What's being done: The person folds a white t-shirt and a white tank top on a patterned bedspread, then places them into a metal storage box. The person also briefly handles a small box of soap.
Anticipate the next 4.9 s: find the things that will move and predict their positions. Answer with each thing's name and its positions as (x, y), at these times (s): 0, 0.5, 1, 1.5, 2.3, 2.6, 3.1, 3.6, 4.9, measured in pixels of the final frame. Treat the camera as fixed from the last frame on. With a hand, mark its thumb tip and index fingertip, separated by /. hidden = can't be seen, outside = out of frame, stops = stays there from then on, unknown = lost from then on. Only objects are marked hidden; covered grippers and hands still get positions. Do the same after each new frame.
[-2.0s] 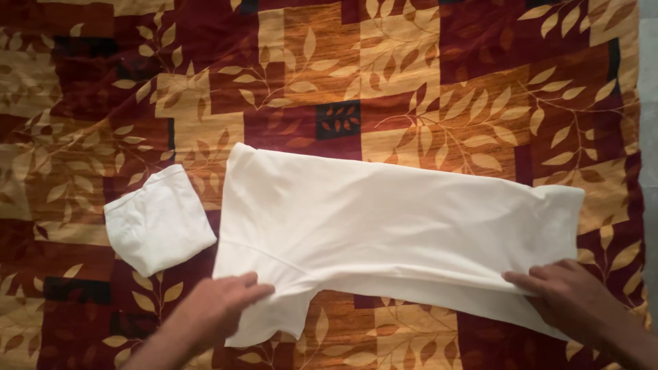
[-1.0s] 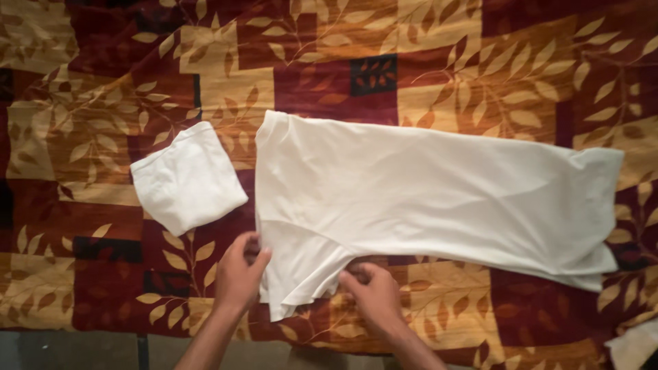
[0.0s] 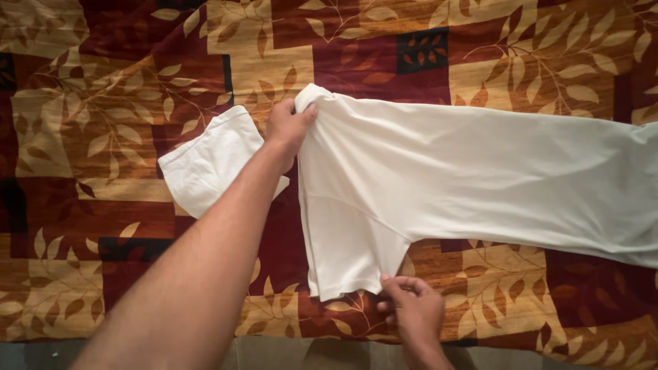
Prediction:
white t-shirt: (468, 180) (468, 183) (473, 186) (482, 179) (482, 237) (488, 254) (467, 269) (452, 252) (409, 252)
left hand: (318, 106)/(314, 110) (325, 162)/(302, 139) (313, 265)/(307, 273) (325, 269)/(320, 267) (304, 243)/(304, 235) (322, 219)/(318, 221) (312, 203)/(301, 204) (284, 253)/(265, 242) (371, 301)/(366, 288)
right hand: (386, 280)/(386, 282) (389, 261)/(393, 249) (375, 274)/(380, 251) (374, 296)/(372, 261) (375, 288)/(362, 256) (373, 283)/(373, 262) (380, 239)/(384, 245) (367, 269)/(381, 244) (596, 334)/(584, 321)

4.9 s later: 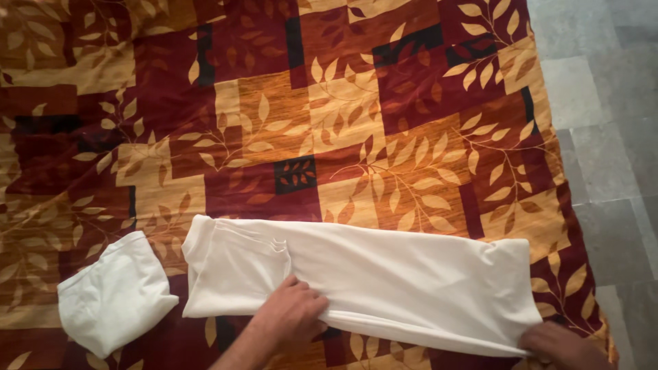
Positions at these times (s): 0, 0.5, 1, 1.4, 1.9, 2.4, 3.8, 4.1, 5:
white t-shirt: (362, 283) (361, 285) (362, 288) (354, 290) (352, 288) (351, 291) (291, 267) (284, 254) (287, 247)
left hand: (320, 329)/(316, 317) (290, 302)/(290, 288) (257, 251)/(263, 236) (289, 269)/(287, 239) (318, 331)/(315, 289) (316, 301)/(308, 270) (441, 306)/(397, 282) (405, 296)/(394, 280) (389, 301)/(369, 288)
right hand: (529, 355)/(520, 343) (516, 316)/(522, 312) (516, 325)/(541, 307) (500, 288)/(511, 275) (500, 313)/(508, 293) (507, 317)/(511, 280) (402, 251)/(409, 233) (393, 256)/(374, 239) (378, 265)/(373, 266)

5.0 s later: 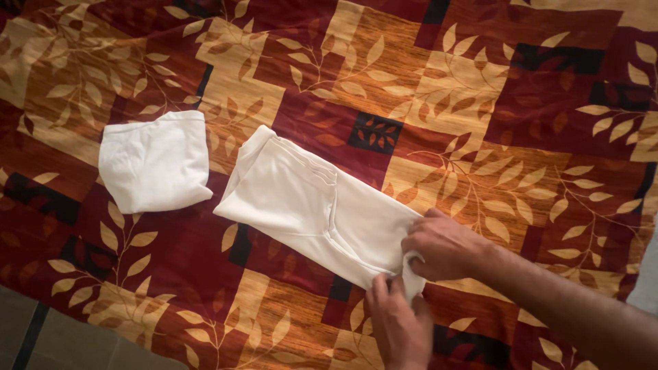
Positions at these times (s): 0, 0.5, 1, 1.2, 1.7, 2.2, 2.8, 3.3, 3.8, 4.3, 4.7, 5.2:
white t-shirt: (324, 214) (315, 216) (313, 211) (318, 213) (323, 201) (322, 202) (303, 184) (314, 185) (315, 188) (322, 199) (332, 197) (326, 190)
left hand: (419, 299)/(399, 279) (384, 278)/(370, 275) (385, 282)/(364, 265) (375, 279)/(358, 266) (389, 276)/(358, 252) (342, 251)/(329, 244) (315, 222)/(303, 212) (310, 216)/(302, 207) (312, 212)/(298, 195) (324, 222)/(302, 198) (310, 208)/(325, 204) (298, 205)/(310, 196)
right hand: (416, 260)/(410, 259) (418, 272)/(393, 258) (379, 256)/(377, 237) (384, 259)/(373, 238) (400, 256)/(379, 236) (385, 239)/(353, 224) (318, 189)/(318, 162) (342, 217)/(311, 194) (328, 189)/(305, 163) (330, 192)/(310, 163) (337, 174)/(350, 180) (328, 167)/(311, 171)

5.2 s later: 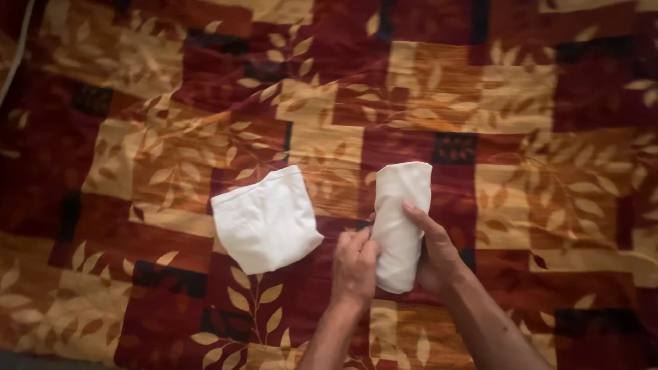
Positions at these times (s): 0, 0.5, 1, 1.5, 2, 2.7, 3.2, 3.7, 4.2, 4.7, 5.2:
white t-shirt: (400, 226) (593, 289) hidden hidden hidden hidden hidden hidden hidden outside outside
left hand: (373, 245)/(376, 233) (506, 239)/(464, 218) outside unknown
right hand: (408, 205)/(381, 210) (495, 237)/(467, 218) outside outside unknown

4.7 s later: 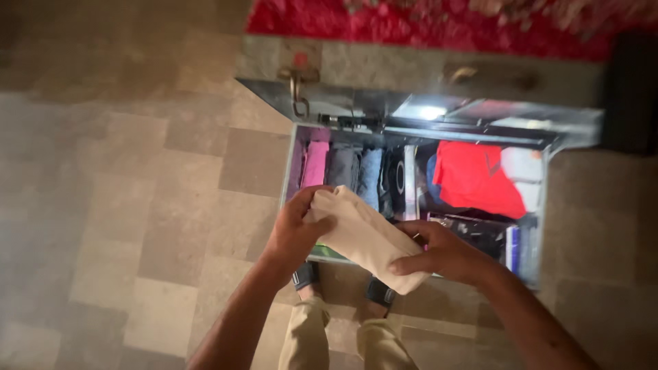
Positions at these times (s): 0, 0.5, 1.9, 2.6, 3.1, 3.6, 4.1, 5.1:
white t-shirt: (368, 236) (340, 237) (338, 255) (334, 257) (338, 258) (322, 251) (322, 251) hidden
left hand: (332, 222)/(334, 193) (316, 246)/(326, 230) (333, 267)/(335, 266) (339, 276)/(337, 255) (341, 271)/(337, 261) (340, 238)/(341, 237) (291, 231)/(303, 227) unknown
right hand: (397, 270)/(385, 242) (360, 268)/(359, 242) (356, 275)/(352, 262) (365, 276)/(361, 258) (369, 273)/(374, 257) (370, 250)/(375, 244) (435, 233)/(423, 229) unknown

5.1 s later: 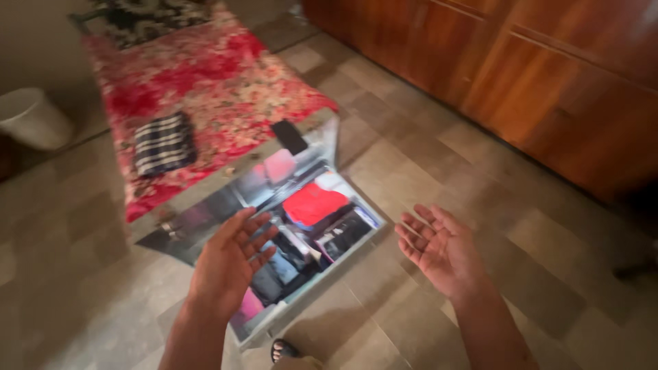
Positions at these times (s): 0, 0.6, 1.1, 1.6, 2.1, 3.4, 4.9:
left hand: (238, 221)/(256, 215) (557, 131)/(563, 139) outside outside outside unknown
right hand: (439, 211)/(421, 213) outside outside outside unknown

